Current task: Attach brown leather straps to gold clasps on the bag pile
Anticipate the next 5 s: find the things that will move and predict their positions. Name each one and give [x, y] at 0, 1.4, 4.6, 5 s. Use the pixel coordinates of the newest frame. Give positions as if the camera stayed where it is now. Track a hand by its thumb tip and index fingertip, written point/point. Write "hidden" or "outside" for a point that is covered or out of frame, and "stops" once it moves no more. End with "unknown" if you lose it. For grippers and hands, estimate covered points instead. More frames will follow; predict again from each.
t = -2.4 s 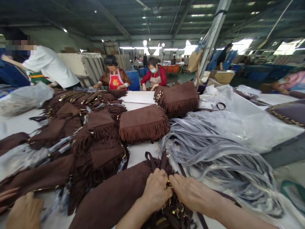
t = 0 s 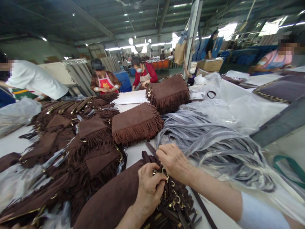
brown leather strap with gold clasp: [152, 151] [152, 157] stops
left hand: [159, 180]/[165, 179] [174, 189]/[171, 187] [171, 193]/[167, 183] [174, 190]/[170, 189]
right hand: [161, 160]/[160, 162] [181, 204]/[177, 206] [176, 181]/[173, 186] [180, 185]/[177, 186]

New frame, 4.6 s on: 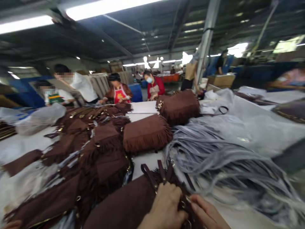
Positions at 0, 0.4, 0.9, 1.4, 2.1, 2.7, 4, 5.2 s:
left hand: [182, 215]/[177, 202] [185, 211]/[181, 210] [181, 208]/[180, 208] [180, 207]/[178, 206] [180, 206]/[178, 205] [179, 206]/[180, 204] [181, 202]/[181, 202] [190, 218]/[190, 222]
right hand: [188, 201]/[184, 207] [192, 207]/[188, 208] [191, 206]/[186, 197] [188, 203]/[183, 195] [188, 204]/[182, 197] [190, 211]/[181, 206] [192, 216]/[192, 220] outside

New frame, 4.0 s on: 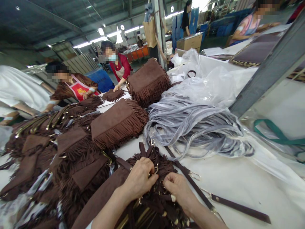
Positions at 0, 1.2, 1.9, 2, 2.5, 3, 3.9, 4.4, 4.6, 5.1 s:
brown leather strap with gold clasp: [236, 207] [224, 217] [198, 193] [196, 189] [209, 201] [182, 208] [160, 156] stops
left hand: [155, 176]/[155, 177] [164, 186]/[165, 189] [160, 173]/[161, 183] [160, 173]/[161, 183] [164, 190]/[162, 188] [163, 185]/[164, 187] [152, 182]/[157, 178] [161, 178]/[161, 184] [161, 177]/[159, 184] [158, 182]/[163, 183]
right hand: [166, 183]/[167, 187] [206, 186]/[199, 186] [168, 186]/[160, 174] [168, 186]/[160, 179] [180, 181]/[174, 177] [171, 183]/[167, 176] [165, 166]/[165, 171] [166, 167]/[164, 169] [173, 187]/[169, 189] [164, 173]/[160, 181]

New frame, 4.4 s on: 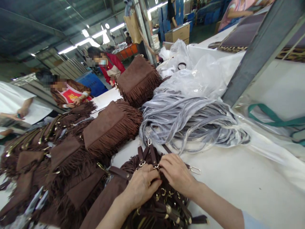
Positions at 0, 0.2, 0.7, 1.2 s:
left hand: [158, 179]/[159, 184] [157, 178]/[156, 185] [155, 184]/[160, 184] [164, 194]/[164, 192]
right hand: [162, 167]/[160, 169] [171, 187]/[167, 189] [161, 173]/[157, 182] [202, 197]/[193, 195]

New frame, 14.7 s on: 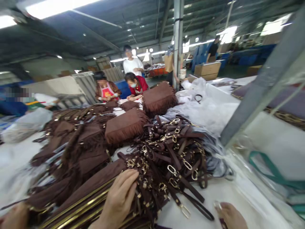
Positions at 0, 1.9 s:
left hand: [133, 185]/[138, 175] [144, 173]/[144, 176]

